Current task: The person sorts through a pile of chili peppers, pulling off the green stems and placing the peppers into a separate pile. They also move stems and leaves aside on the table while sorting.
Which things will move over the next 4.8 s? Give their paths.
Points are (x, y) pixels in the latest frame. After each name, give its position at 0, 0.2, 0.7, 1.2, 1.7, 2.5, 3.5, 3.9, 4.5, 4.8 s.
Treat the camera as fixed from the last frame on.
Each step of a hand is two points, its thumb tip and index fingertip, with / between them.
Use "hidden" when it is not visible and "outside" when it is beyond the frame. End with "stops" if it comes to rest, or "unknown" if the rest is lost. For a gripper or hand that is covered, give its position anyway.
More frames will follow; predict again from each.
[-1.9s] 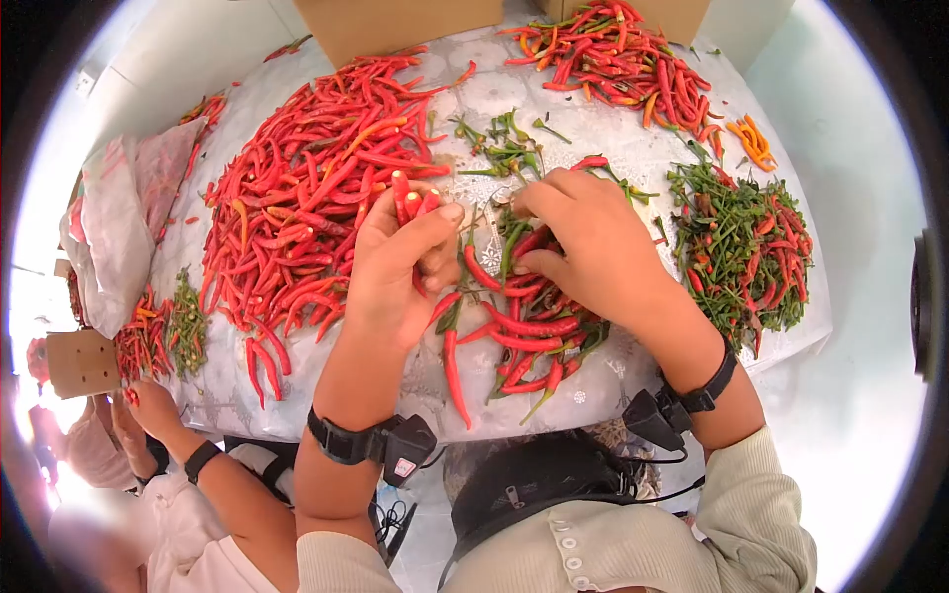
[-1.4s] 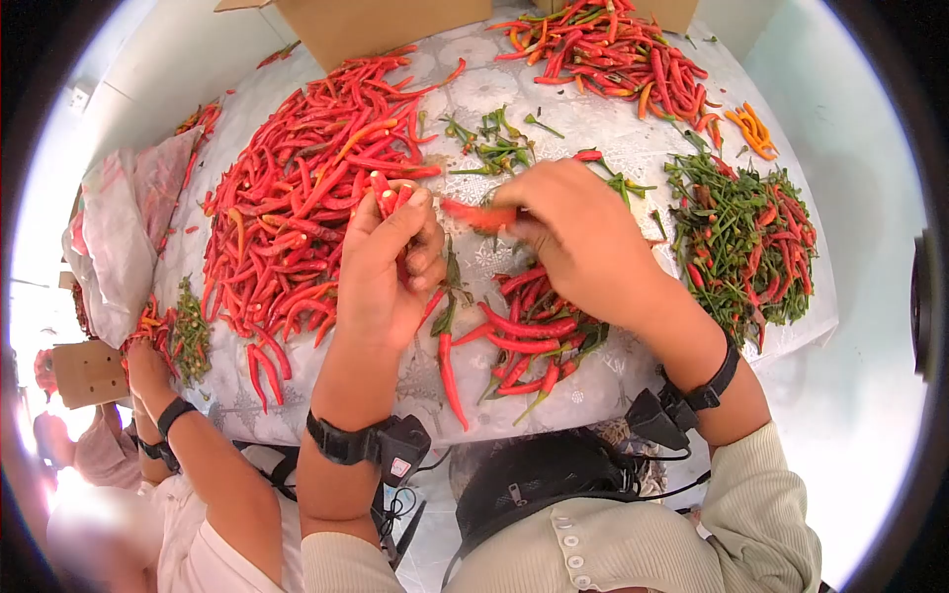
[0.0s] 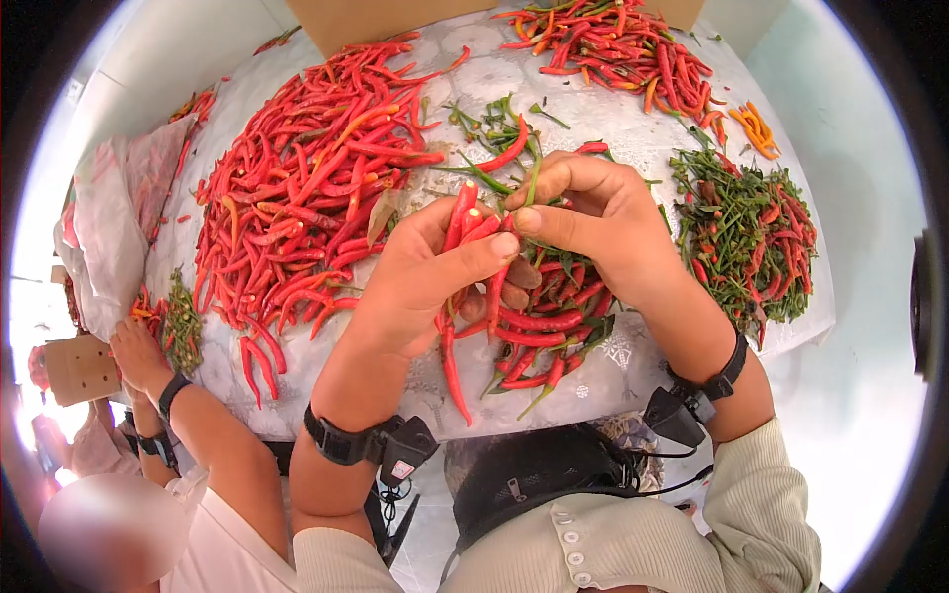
bunch of destemmed red chilies: (470, 225) (469, 221) (416, 198) (436, 205) (445, 213) (400, 187) (449, 211) (476, 236) (395, 190) (403, 198)
red chili with dark tip: (500, 273) (496, 277) (483, 208) (511, 216) (532, 233) (809, 187) hidden hidden hidden hidden
curved red chili: (509, 153) (509, 153) (509, 153) (509, 153) (509, 153) (509, 153) (509, 153) (509, 153) (500, 170) (500, 157)
long red chili: hidden hidden hidden hidden hidden hidden (579, 245) (535, 265) hidden hidden
left hand: (507, 235)/(506, 225) (505, 234)/(500, 222) (453, 197)/(445, 165) (485, 214)/(468, 185) (484, 229)/(479, 207) (430, 186)/(445, 179) (481, 206)/(488, 211) (525, 248)/(524, 237) (429, 188)/(431, 182) (451, 191)/(449, 186)
right hand: (526, 219)/(519, 206) (528, 220)/(532, 206) (554, 205)/(562, 189) (530, 232)/(542, 205) (526, 251)/(531, 220) (812, 195)/(816, 186) (602, 220)/(587, 195) (551, 291)/(552, 240) (526, 166)/(513, 155) (500, 180)/(506, 167)

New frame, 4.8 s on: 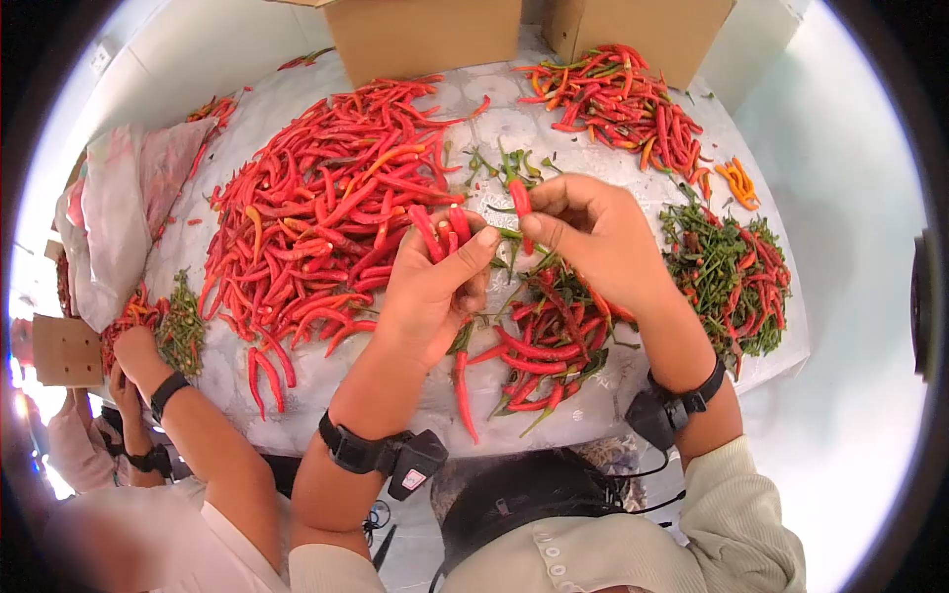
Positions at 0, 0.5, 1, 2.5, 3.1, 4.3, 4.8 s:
bunch of destemmed red chilies: (442, 233) (459, 239) (473, 243) (458, 237) (448, 234) (501, 270) (478, 261)
curved red chili: (522, 206) (536, 285) (505, 304) (467, 277) hidden hidden hidden
small green chili: hidden hidden hidden hidden hidden (565, 276) (755, 168)
left hand: (485, 232)/(482, 227) (497, 245)/(499, 233) (501, 255)/(509, 243) (471, 228)/(483, 220) (477, 230)/(486, 235) (555, 299)/(533, 266) (525, 291)/(513, 266)
right hand: (526, 227)/(529, 215) (532, 222)/(523, 217) (527, 241)/(530, 243) (760, 241)/(767, 226) (628, 274)/(632, 259) (565, 295)/(567, 275) (763, 215)/(769, 197)

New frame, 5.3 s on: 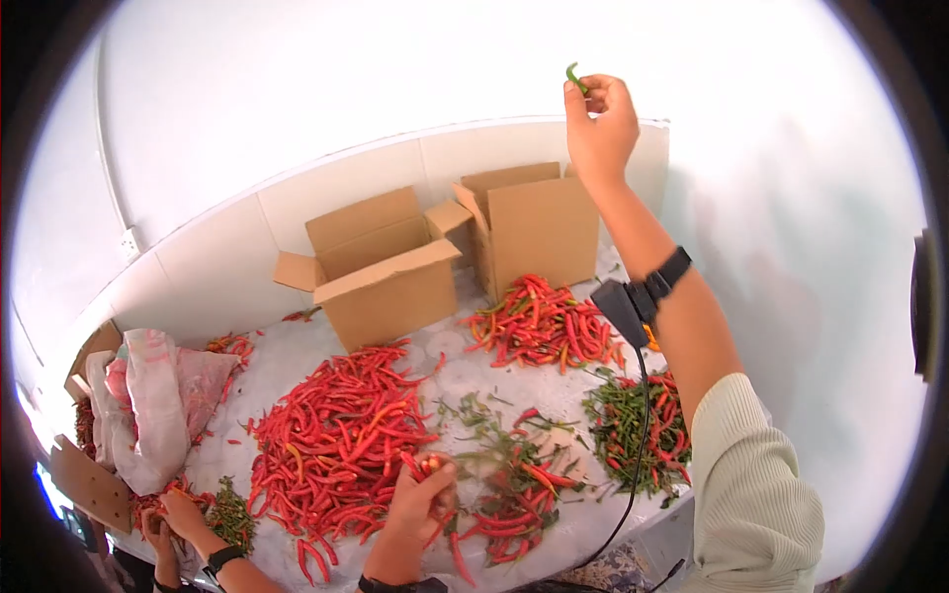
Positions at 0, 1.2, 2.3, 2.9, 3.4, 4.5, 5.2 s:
bunch of destemmed red chilies: (424, 467) (430, 465) (447, 473) (456, 479) (463, 483) (439, 466) (443, 466)
slender red chili: hidden hidden (492, 484) (487, 508) (490, 514) (453, 497) hidden
plump orange-red chili: (556, 479) (556, 479) (556, 479) (556, 479) (556, 479) (556, 479) (497, 460)
left hand: (451, 470)/(446, 465) (453, 467)/(452, 462) (470, 472)/(472, 469) (487, 488)/(478, 477) (488, 492)/(482, 479) (454, 468)/(459, 459) (461, 463)/(465, 465)
right hand: (571, 86)/(585, 87) (532, 480)/(531, 471) (500, 484)/(492, 472) (495, 469)/(496, 464) (496, 475)/(497, 468) (574, 451)/(579, 439) (516, 463)/(509, 451)

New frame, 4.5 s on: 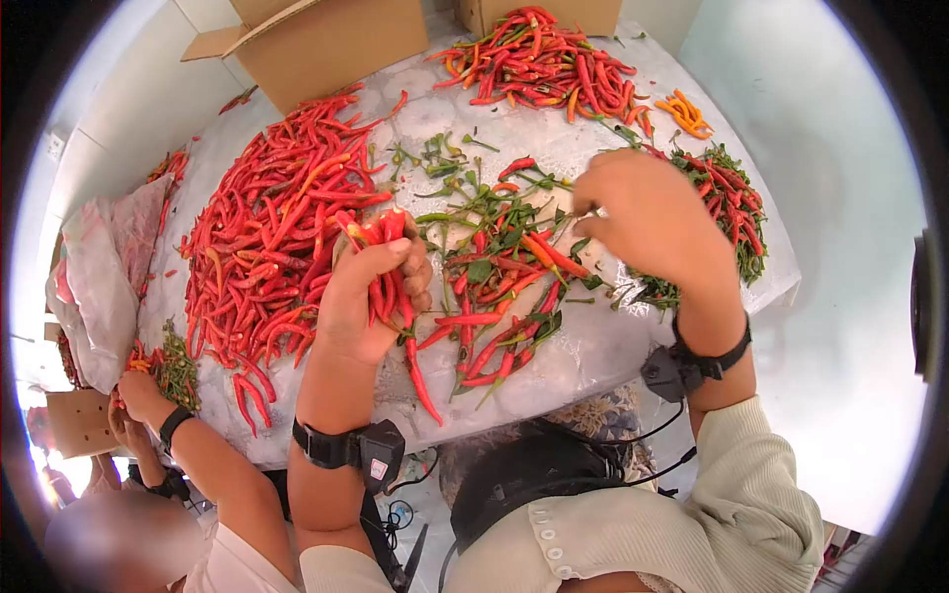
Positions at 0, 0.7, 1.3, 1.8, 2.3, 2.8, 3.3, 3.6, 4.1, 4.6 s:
bunch of destemmed red chilies: (377, 237) (383, 236) (384, 238) (378, 237) (400, 256) (408, 259) (381, 242) (356, 237) stops
plump orange-red chili: (564, 259) (469, 222) (467, 200) (419, 254) (434, 292) (448, 281) hidden hidden hidden hidden
slender orange-red chili: hidden hidden hidden hidden hidden hidden (528, 238) (528, 238) (526, 242) (477, 221)
left hand: (401, 239)/(410, 224) (411, 230)/(419, 233) (417, 236)/(423, 234) (410, 229)/(413, 221) (452, 266)/(438, 239) (455, 279)/(447, 252) (387, 229)/(402, 220) (369, 225)/(388, 220) (367, 216)/(386, 215) (387, 222)/(393, 224)
right hand: (594, 225)/(602, 209) (504, 231)/(492, 209) (502, 177)/(496, 166) (453, 290)/(457, 268) (457, 241)/(469, 241) (465, 226)/(467, 248) (666, 200)/(672, 192) (632, 204)/(635, 189) (559, 234)/(557, 217) (503, 211)/(498, 192)

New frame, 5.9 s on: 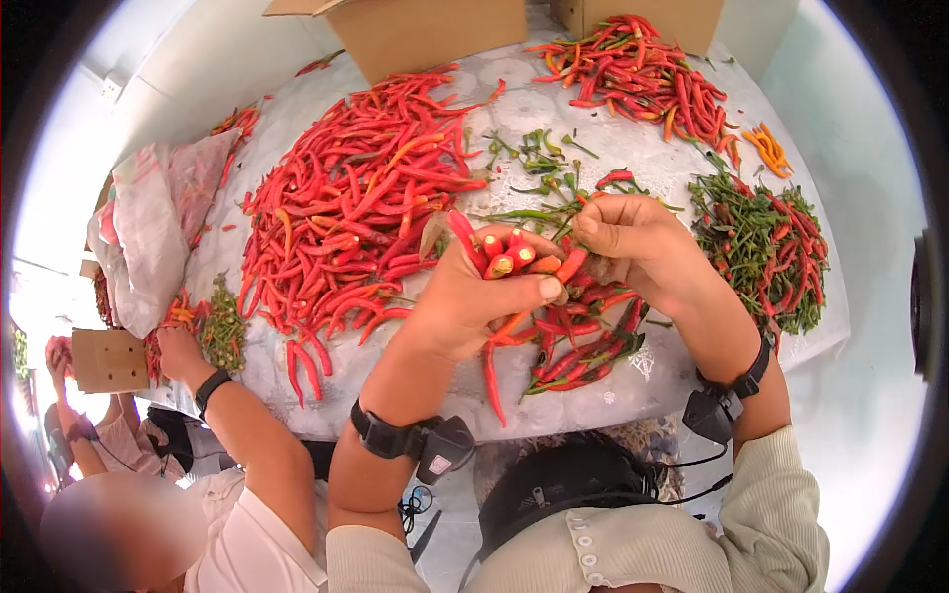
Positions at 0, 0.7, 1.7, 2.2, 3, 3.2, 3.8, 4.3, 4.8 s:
bunch of destemmed red chilies: (498, 256) (496, 249) (457, 224) (445, 238) (455, 227) (452, 225) (454, 222) (472, 227) (489, 234)
slender orange-red chili: (541, 294) (516, 315) (470, 253) (445, 262) (459, 274) (458, 276) (461, 280) (478, 283) (478, 295)
dark green chili leaves: hidden hidden hidden hidden (549, 274) (552, 264) (657, 238) hidden hidden
left hand: (550, 288)/(548, 254) (549, 265)/(545, 245) (468, 202)/(490, 212) (448, 200)/(463, 200) (467, 210)/(475, 208) (467, 208)/(473, 209) (476, 208)/(478, 212) (506, 224)/(500, 211) (526, 248)/(522, 224)
right hand: (578, 216)/(578, 244) (561, 228)/(569, 252) (603, 267)/(619, 253) (526, 282)/(532, 255) (549, 290)/(565, 266) (576, 277)/(573, 258) (541, 272)/(531, 255) (561, 208)/(557, 196) (586, 199)/(592, 182)

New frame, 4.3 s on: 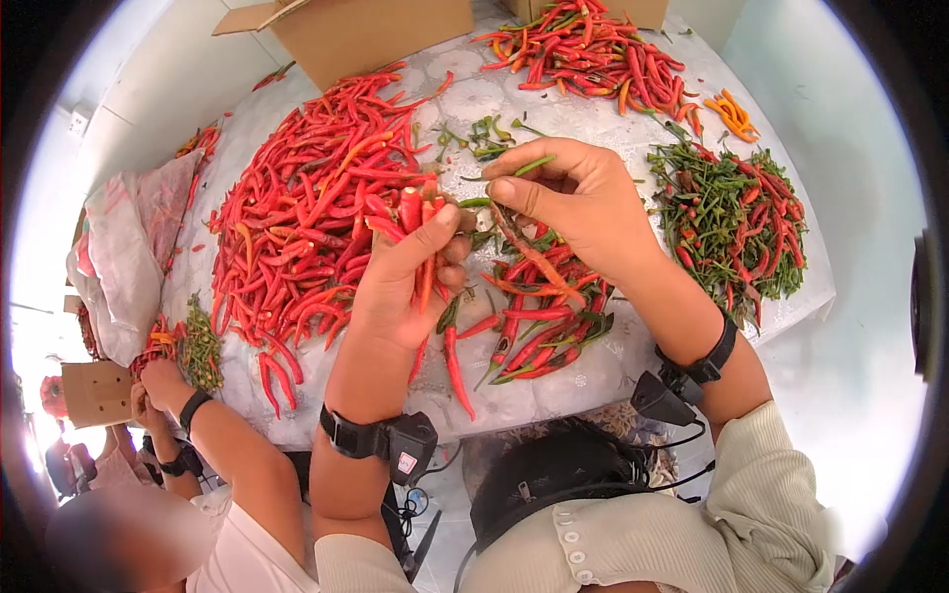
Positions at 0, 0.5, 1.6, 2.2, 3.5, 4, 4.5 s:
bunch of destemmed red chilies: (414, 219) (431, 225) (405, 222) (446, 229) (436, 222) (445, 231) (425, 221)
slender orange-red chili: (427, 276) (431, 288) (414, 287) (448, 298) (432, 299) (446, 304) (431, 297)
blemished red chili: hidden hidden (554, 255) (491, 270) (480, 240) (506, 233) (746, 149)
left hand: (447, 212)/(443, 200) (470, 235)/(466, 211) (441, 218)/(445, 210) (486, 228)/(487, 219) (461, 233)/(473, 217) (489, 238)/(479, 213) (460, 220)/(460, 211)
right hand: (499, 188)/(495, 177) (524, 176)/(529, 158) (597, 254)/(599, 232) (530, 246)/(530, 220) (567, 168)/(575, 192) (517, 244)/(515, 222) (750, 168)/(751, 147)

